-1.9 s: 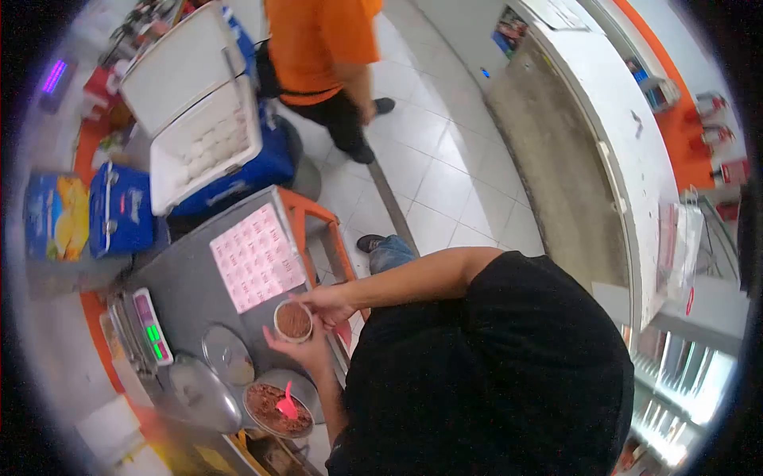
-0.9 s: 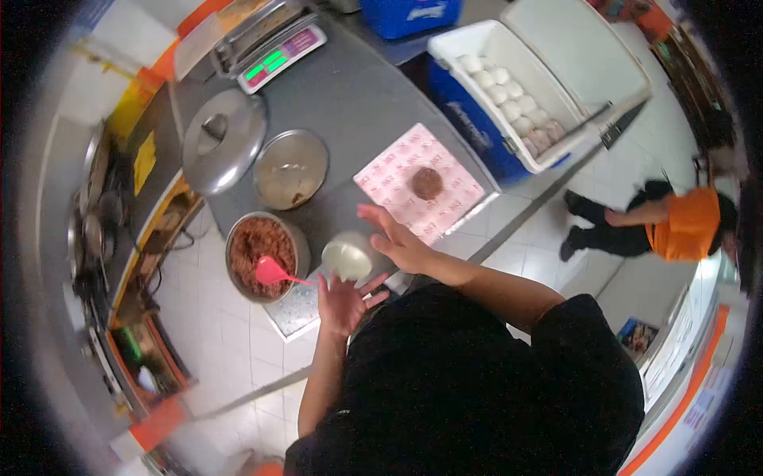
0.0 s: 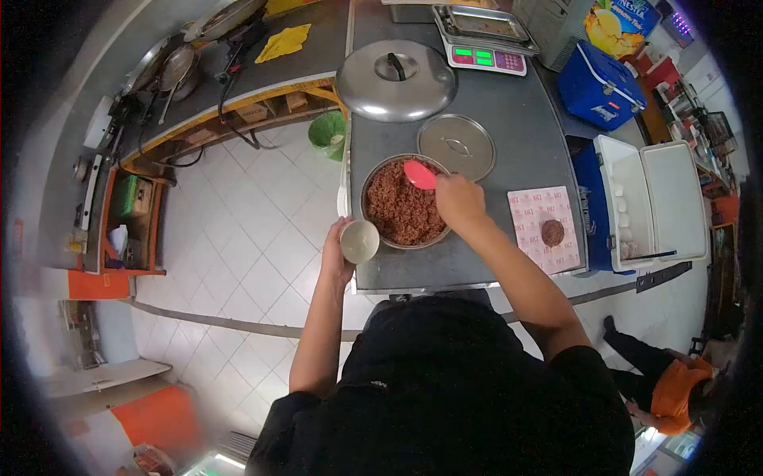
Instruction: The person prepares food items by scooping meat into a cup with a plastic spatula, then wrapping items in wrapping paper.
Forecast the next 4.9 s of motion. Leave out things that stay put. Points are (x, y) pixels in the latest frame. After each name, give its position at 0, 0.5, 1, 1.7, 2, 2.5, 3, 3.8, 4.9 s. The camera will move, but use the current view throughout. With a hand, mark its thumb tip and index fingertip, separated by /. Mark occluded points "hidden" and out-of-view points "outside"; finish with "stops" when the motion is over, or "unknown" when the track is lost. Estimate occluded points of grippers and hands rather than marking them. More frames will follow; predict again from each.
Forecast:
small white cup: (359, 242) (363, 245) (406, 203) (385, 196) (353, 213) (383, 219) (389, 210) (389, 277) (482, 223)
pink plastic spatula: (422, 176) (398, 216) (433, 185) (441, 198) (419, 229) (440, 207) (433, 194) (418, 206) (418, 206)
left hand: (339, 218)/(356, 219) (345, 218)/(363, 218) (391, 185)/(410, 182) (366, 183)/(380, 178) (326, 198)/(352, 196) (369, 197)/(384, 197) (372, 193)/(387, 190) (411, 306)/(405, 258) (531, 251)/(535, 237)
right hand: (443, 189)/(445, 191) (402, 221)/(406, 225) (450, 198)/(453, 200) (460, 209)/(466, 216) (436, 243)/(442, 244) (458, 218)/(457, 213) (446, 217)/(447, 222) (478, 221)/(483, 217) (594, 367)/(599, 373)

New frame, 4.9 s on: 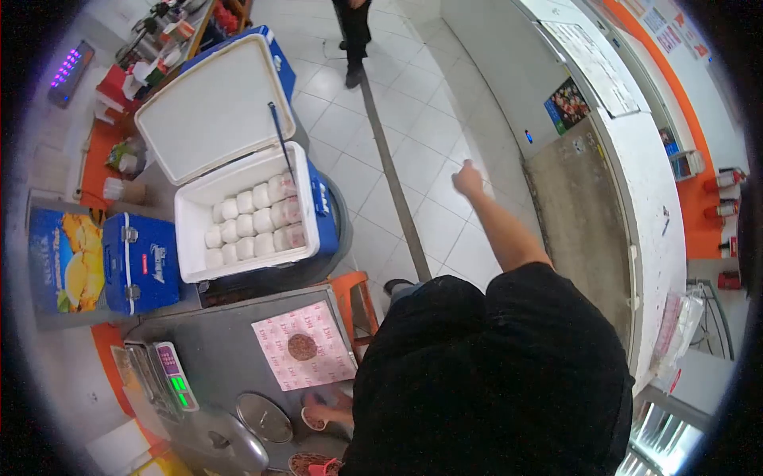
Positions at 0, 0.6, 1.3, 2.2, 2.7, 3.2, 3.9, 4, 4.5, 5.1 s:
left hand: (323, 386)/(310, 393) (339, 366)/(335, 362) (333, 384)/(330, 382) (335, 352)/(306, 357) (327, 350)/(296, 360) (331, 341)/(309, 350) (329, 372)/(315, 371) (325, 373)/(312, 370) (308, 370)/(305, 371) (276, 358)/(267, 355)
right hand: (460, 175)/(468, 161) (460, 150)/(463, 152) (325, 352)/(316, 354) (298, 342)/(297, 333) (270, 338)/(256, 328) (316, 368)/(310, 364) (320, 347)/(307, 346) (317, 343)/(309, 340) (299, 352)/(305, 347) (284, 363)/(284, 353)

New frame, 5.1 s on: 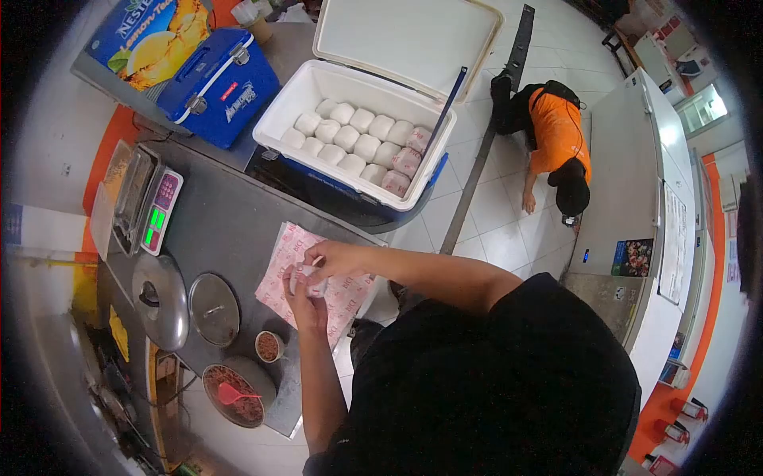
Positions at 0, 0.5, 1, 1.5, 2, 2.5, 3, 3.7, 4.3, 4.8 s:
small white cup: (269, 346) (269, 346) (263, 345) (309, 288) (235, 405) (212, 436) (207, 420) (222, 407) (216, 418) (220, 434)
pink plastic spatula: (232, 394) (232, 394) (232, 394) (232, 394) (232, 394) (227, 383) (251, 404) (210, 405) (220, 399) (252, 415)
pink printed wrapping sheet: (310, 281) (372, 165) (370, 169) hidden hidden hidden hidden hidden hidden hidden
left hand: (301, 273)/(289, 263) (306, 351)/(279, 372) (274, 332)/(245, 358) (313, 303)/(292, 282) (249, 409)/(218, 409) (210, 439)/(202, 436) (209, 431)/(199, 425) (208, 417)/(208, 403) (205, 428)/(202, 417) (210, 440)/(206, 432)
right hand: (308, 283)/(311, 274) (370, 166)/(362, 158) (358, 167)/(346, 158) (347, 180)/(339, 161) (250, 363)/(251, 353) (225, 391)/(227, 387) (252, 415)/(255, 409) (213, 416)/(216, 411) (221, 410)/(227, 407) (249, 418)/(253, 413)

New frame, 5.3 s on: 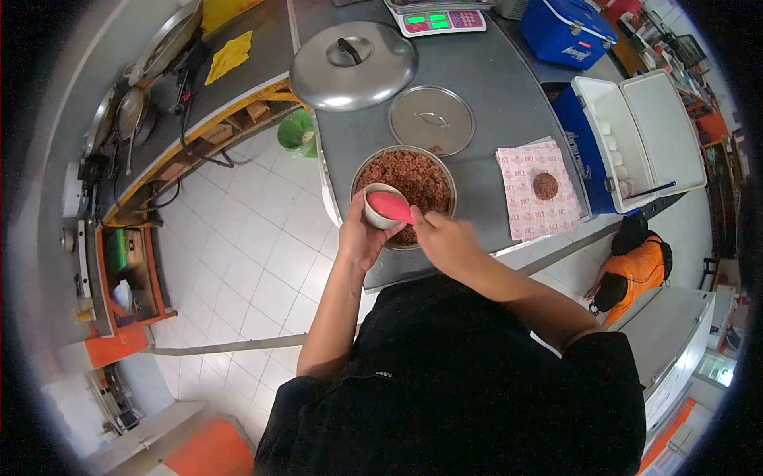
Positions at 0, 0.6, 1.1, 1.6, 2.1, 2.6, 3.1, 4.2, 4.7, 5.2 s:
small white cup: (381, 207) (375, 220) (447, 254) (474, 202) stops
pink plastic spatula: (392, 207) (410, 195) (416, 210) stops
left hand: (361, 194)/(378, 186) (353, 211)/(368, 199) (467, 283)/(450, 231) (497, 206)/(472, 195) (541, 224)/(541, 216) (547, 221)/(542, 213) (570, 215)/(568, 189) (565, 207)/(562, 182) (564, 204)/(561, 176) (555, 220)/(540, 196)
right hand: (420, 231)/(414, 214) (422, 207)/(435, 213) (509, 189)/(505, 174) (564, 230)/(565, 217) (570, 213)/(563, 208) (575, 218)/(569, 210) (566, 198)/(565, 197) (567, 191)/(566, 196) (538, 165)/(535, 160) (554, 202)/(551, 199)

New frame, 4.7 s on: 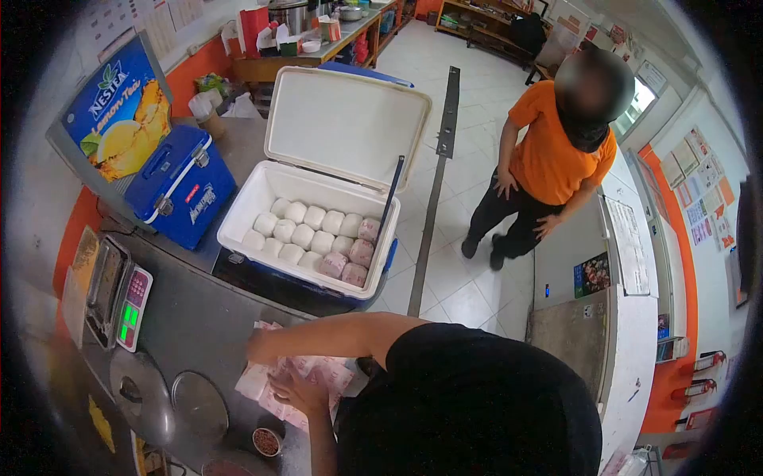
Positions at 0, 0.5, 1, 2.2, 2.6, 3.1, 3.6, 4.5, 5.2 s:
small white cup: (268, 440) (268, 440) (268, 440) (268, 440) (268, 440) (268, 440) (287, 406) outside outside
pink plastic spatula: outside outside outside outside outside outside outside outside (221, 475)
pink printed wrapping sheet: (292, 376) (288, 382) (299, 379) (281, 367) (313, 263) (346, 244) hidden hidden hidden
left hand: (315, 372)/(285, 362) (327, 385)/(299, 381) (306, 401)/(288, 391) (281, 368)/(267, 374) (294, 403)/(252, 401) (286, 438)/(256, 458) (302, 412)/(274, 399) outside outside
right hand: (271, 360)/(266, 358) (302, 393)/(299, 389) (318, 378)/(306, 371) (289, 373)/(290, 367) (305, 276)/(306, 259) (340, 245)/(337, 250) (313, 243)/(299, 225) outside outside

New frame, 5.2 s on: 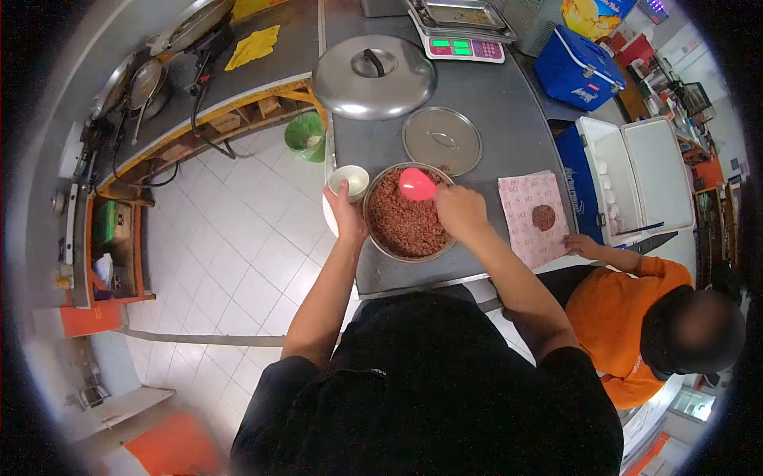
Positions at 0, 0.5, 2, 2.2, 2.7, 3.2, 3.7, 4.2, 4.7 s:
small white cup: (348, 183) (359, 184) (424, 190) (413, 187) (410, 192) (427, 202) (426, 204) (399, 188) (404, 185)
pink plastic spatula: (420, 186) (399, 210) (467, 200) (437, 220) (422, 241) (424, 204) (425, 204) (460, 196) (424, 223)
left hand: (344, 180)/(337, 176) (356, 185)/(340, 173) (400, 180)/(407, 170) (394, 187)/(394, 170) (395, 192)/(392, 173) (402, 186)/(414, 183) (400, 187)/(416, 183) (382, 187)/(381, 169) (399, 187)/(391, 167)
right hand: (440, 198)/(445, 197) (407, 221)/(413, 222) (483, 211)/(487, 217) (460, 230)/(462, 231) (440, 247)/(445, 249) (438, 235)/(441, 214) (435, 227)/(430, 214) (480, 219)/(482, 215) (439, 243)/(440, 240)

